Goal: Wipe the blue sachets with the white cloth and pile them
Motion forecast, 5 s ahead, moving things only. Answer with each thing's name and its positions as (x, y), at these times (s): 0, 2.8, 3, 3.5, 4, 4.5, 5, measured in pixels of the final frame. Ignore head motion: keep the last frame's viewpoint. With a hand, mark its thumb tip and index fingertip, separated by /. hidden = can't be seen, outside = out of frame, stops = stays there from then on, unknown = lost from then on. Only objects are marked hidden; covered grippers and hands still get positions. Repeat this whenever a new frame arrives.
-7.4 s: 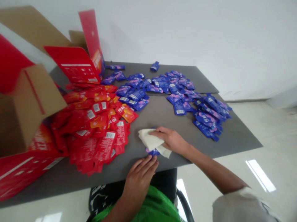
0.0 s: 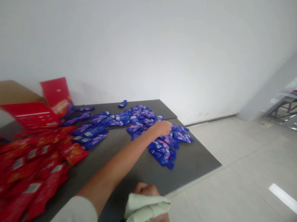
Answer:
white cloth: (146, 208) (137, 185) (114, 173) (109, 166) (108, 166) stops
blue sachet: hidden (101, 183) (99, 186) (99, 189) stops
left hand: (170, 130)/(171, 131) outside/(103, 218) outside/(93, 220) outside outside outside/(95, 221) outside/(95, 221)
right hand: (136, 221)/(137, 211) (134, 179)/(131, 176) (116, 173)/(112, 165) (118, 167)/(108, 159) (117, 166)/(107, 159) (116, 165)/(106, 158) (116, 164)/(105, 157)

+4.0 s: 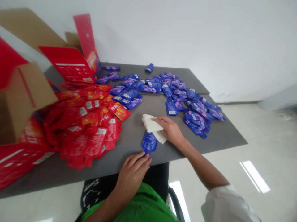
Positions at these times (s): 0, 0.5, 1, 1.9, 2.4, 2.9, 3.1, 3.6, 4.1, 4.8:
white cloth: (153, 126) (153, 126) (152, 125) (148, 141) (165, 121) (176, 120) (189, 140) (188, 153) (187, 152) (187, 156)
blue sachet: (150, 142) (150, 142) (149, 141) (149, 140) (152, 137) (152, 131) (165, 117) hidden hidden hidden
left hand: (148, 165)/(152, 160) (148, 165)/(152, 160) (148, 164)/(152, 159) (148, 165)/(152, 159) (151, 145)/(146, 132) (149, 135)/(147, 137) (160, 119)/(157, 123) (210, 101)/(215, 99) (199, 107)/(203, 109) (191, 104)/(181, 107)
right hand: (161, 128)/(152, 121) (160, 127)/(151, 120) (159, 126)/(150, 119) (153, 140)/(144, 135) (170, 122)/(164, 114) (181, 123)/(176, 115) (192, 138)/(186, 135) (189, 152)/(183, 154) (189, 152)/(183, 153) (189, 154)/(182, 156)

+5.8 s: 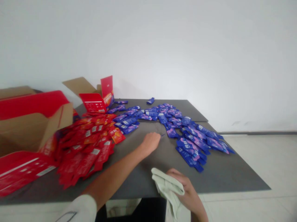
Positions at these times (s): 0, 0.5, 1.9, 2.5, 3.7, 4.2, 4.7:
white cloth: (168, 187) (173, 189) (143, 147) (141, 154) (133, 171) (130, 173) (136, 156)
blue sachet: (161, 136) (142, 162) (137, 162) (138, 165) (141, 155) (141, 156) (137, 167)
left hand: (158, 141)/(157, 140) (135, 169)/(147, 166) (132, 196)/(137, 185) (137, 197)/(138, 184) stops
right hand: (166, 185)/(166, 190) (170, 188)/(169, 190) (149, 148)/(142, 141) (146, 154)/(138, 146) (139, 169)/(131, 163) (137, 172)/(129, 165) (143, 156)/(134, 147)

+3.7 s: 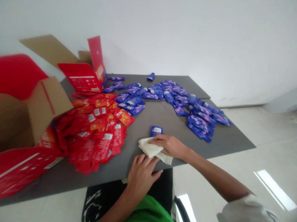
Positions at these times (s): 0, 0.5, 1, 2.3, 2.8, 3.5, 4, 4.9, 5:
white cloth: (153, 149) (151, 151) (155, 136) (184, 149) (193, 169) (199, 163) (193, 163) (192, 175) (188, 175)
blue sachet: (156, 134) (156, 135) (154, 145) (159, 132) hidden hidden hidden hidden hidden
left hand: (158, 169)/(159, 159) (158, 169)/(158, 159) (160, 170)/(160, 160) (158, 135)/(157, 135) (203, 102)/(213, 98) (202, 111)/(205, 112) (199, 111)/(201, 111) (187, 130)/(179, 133) (168, 110)/(165, 112)
right hand: (158, 147)/(149, 142) (158, 150)/(149, 145) (162, 135)/(152, 128) (185, 147)/(179, 148) (195, 168)/(181, 164) (209, 170)/(182, 164) (201, 165)/(183, 162) (196, 176)/(180, 173) (192, 175)/(178, 172)

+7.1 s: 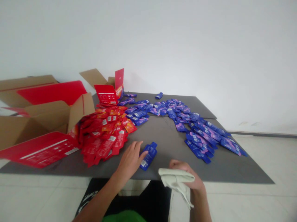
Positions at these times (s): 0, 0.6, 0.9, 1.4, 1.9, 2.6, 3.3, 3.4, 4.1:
white cloth: (176, 180) (170, 157) (170, 156) (150, 161) (148, 149) (145, 155) (148, 146) (140, 164) (145, 151)
blue sachet: (148, 155) (147, 154) (146, 155) (145, 155) (143, 159) (143, 157) (143, 159) (147, 150) (143, 160)
left hand: (145, 152)/(144, 145) (146, 179)/(147, 168) (146, 180)/(146, 170) (145, 180)/(145, 173) (145, 180)/(146, 172) (144, 178)/(145, 172) (144, 178)/(145, 172) (144, 178)/(143, 174) (144, 178)/(145, 172)
right hand: (176, 180)/(173, 181) (170, 155)/(168, 153) (170, 153)/(168, 149) (155, 162)/(150, 154) (154, 152)/(146, 144) (150, 154)/(143, 149) (153, 148)/(145, 141) (149, 161)/(140, 154) (150, 153)/(143, 146)

